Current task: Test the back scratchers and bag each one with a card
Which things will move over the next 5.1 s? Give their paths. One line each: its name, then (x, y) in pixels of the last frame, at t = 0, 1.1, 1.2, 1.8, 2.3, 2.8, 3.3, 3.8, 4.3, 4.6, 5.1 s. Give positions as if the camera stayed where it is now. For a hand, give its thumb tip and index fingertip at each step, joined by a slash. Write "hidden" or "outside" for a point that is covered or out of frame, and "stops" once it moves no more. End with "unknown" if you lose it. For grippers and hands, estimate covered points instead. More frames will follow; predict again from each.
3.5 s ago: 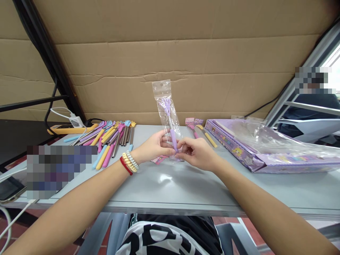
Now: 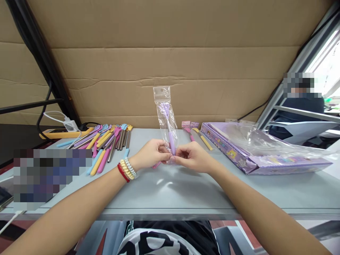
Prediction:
purple back scratcher in clear bag: (168, 126) (164, 134) (165, 135) (173, 131) (165, 148) (166, 147) (170, 132) (196, 128) (175, 128) (163, 127) (160, 115)
left hand: (173, 158)/(172, 155) (179, 153)/(181, 150) (179, 154)/(181, 150) (161, 150)/(162, 147) (161, 145)/(164, 144) (160, 144)/(164, 143) (162, 138)/(159, 125) (153, 140)/(152, 136) (163, 137)/(161, 146) (183, 159)/(178, 145) (168, 146)/(166, 134)
right hand: (171, 160)/(180, 163) (184, 155)/(192, 156) (186, 154)/(194, 155) (193, 151)/(201, 150) (182, 162)/(193, 157) (186, 160)/(194, 155) (197, 149)/(204, 148) (204, 137)/(211, 140) (188, 149)/(196, 149) (169, 158)/(182, 156) (171, 158)/(173, 154)

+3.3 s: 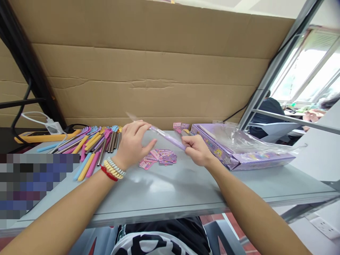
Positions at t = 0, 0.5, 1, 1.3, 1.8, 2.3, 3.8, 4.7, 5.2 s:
purple back scratcher in clear bag: (162, 134) (186, 129) (166, 130) (155, 129) (152, 117) (149, 120) (157, 136) (157, 139) (157, 141)
small purple printed card: hidden hidden hidden hidden hidden (168, 151) (183, 128) stops
left hand: (154, 140)/(151, 128) (145, 142)/(144, 138) (155, 139)/(153, 148) (175, 159)/(170, 147) (160, 147)/(158, 136) (138, 139)/(142, 133) (138, 148)/(143, 144) (140, 149)/(144, 145) (141, 150)/(145, 147)
right hand: (188, 150)/(194, 148) (193, 138)/(200, 141) (179, 150)/(186, 149) (161, 159)/(174, 157) (163, 159)/(165, 155) (168, 159)/(168, 153) (180, 129)/(182, 132) (182, 133)/(186, 136) (184, 132)/(188, 135)

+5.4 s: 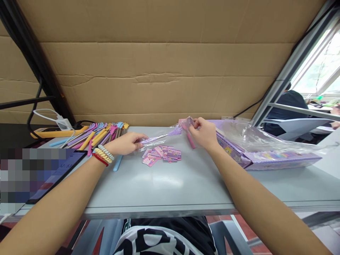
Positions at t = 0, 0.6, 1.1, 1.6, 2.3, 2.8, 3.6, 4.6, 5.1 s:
purple back scratcher in clear bag: (161, 137) (159, 135) (161, 135) (160, 137) (160, 137) (160, 136) (156, 117) (194, 132) (194, 133)
small purple printed card: (190, 122) (195, 122) (190, 126) (188, 129) (188, 130) (186, 127) (160, 85) (187, 117) (189, 121)
left hand: (145, 146)/(149, 143) (143, 145)/(145, 141) (145, 145)/(146, 141) (144, 143)/(145, 140) (144, 145)/(146, 140) (145, 144)/(147, 139) (161, 137)/(155, 135) (160, 140)/(160, 142) (161, 144)/(161, 146)
right hand: (193, 127)/(198, 130) (193, 123)/(198, 119) (189, 128)/(195, 121) (191, 133)/(189, 127) (189, 128)/(190, 129) (189, 124)/(186, 128) (159, 160)/(156, 154) (195, 142)/(199, 141) (192, 139)/(200, 140)

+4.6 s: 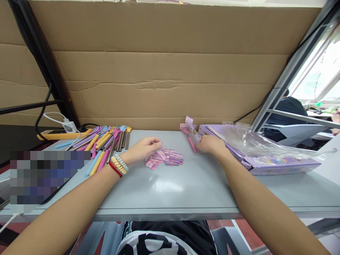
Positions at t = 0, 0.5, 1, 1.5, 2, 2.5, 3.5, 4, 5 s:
empty clear plastic bag: hidden hidden hidden hidden hidden hidden (199, 137) (195, 140) (172, 142)
left hand: (163, 144)/(163, 146) (164, 147)/(163, 150) (137, 138)/(137, 139) (146, 149)/(145, 151) (147, 150)/(145, 151) (147, 150)/(145, 151) (153, 148)/(152, 147) (154, 152)/(152, 151) (177, 150)/(181, 155)
right hand: (196, 146)/(201, 145) (194, 143)/(201, 144) (193, 138)/(198, 139) (193, 141)/(196, 144) (226, 143)/(223, 137) (221, 139)/(229, 133) (167, 163)/(175, 160) (196, 151)/(205, 150) (166, 148)/(176, 155)

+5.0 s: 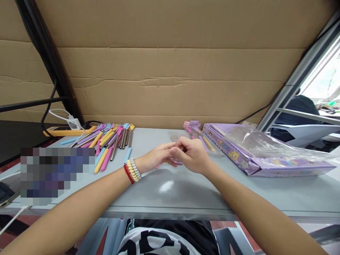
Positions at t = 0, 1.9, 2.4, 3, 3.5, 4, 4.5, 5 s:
empty clear plastic bag: (176, 140) (159, 134) (162, 139) (163, 147) (164, 147) (164, 149) (170, 141) (183, 143)
left hand: (181, 149)/(186, 154) (161, 131)/(155, 131) (164, 134)/(159, 133) (167, 140)/(164, 140) (168, 140)/(165, 140) (167, 141)/(165, 141) (170, 139)/(164, 145) (130, 133)/(128, 136)
right hand: (170, 147)/(180, 153) (243, 125)/(257, 121) (230, 122)/(230, 123) (226, 144)/(230, 141) unknown

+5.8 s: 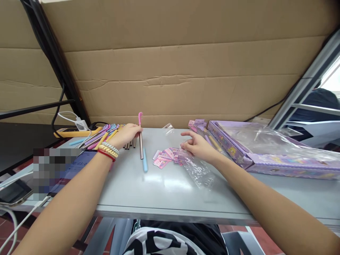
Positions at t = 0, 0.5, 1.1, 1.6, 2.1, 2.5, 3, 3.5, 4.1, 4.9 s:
empty clear plastic bag: (190, 157) (175, 162) (175, 162) (175, 162) (175, 162) (175, 162) (173, 163) (174, 155) (167, 144) (168, 150)
pink back scratcher with metal shaft: (141, 136) (165, 142) (188, 119) (184, 119) (181, 121) (179, 135) (173, 143) (184, 123) (181, 126) (179, 127)
light blue handle grip: (145, 161) (145, 161) (153, 159) (141, 163) (120, 150) (120, 149) stops
left hand: (142, 129)/(136, 134) (168, 135)/(166, 141) (158, 148)/(154, 153) (151, 155)/(145, 157) (124, 143)/(120, 141) (147, 141)/(145, 140) (164, 155)/(163, 153) (160, 151)/(167, 132) (151, 139)/(155, 134) (168, 160)/(169, 142)
right hand: (181, 145)/(180, 136) (179, 143)/(180, 147) (187, 132)/(191, 135) (187, 134)/(189, 138) (187, 137)/(189, 140) (181, 146)/(194, 150) (184, 172)/(183, 164) (185, 153)/(191, 144) (181, 158)/(189, 146) (176, 154)/(185, 147)

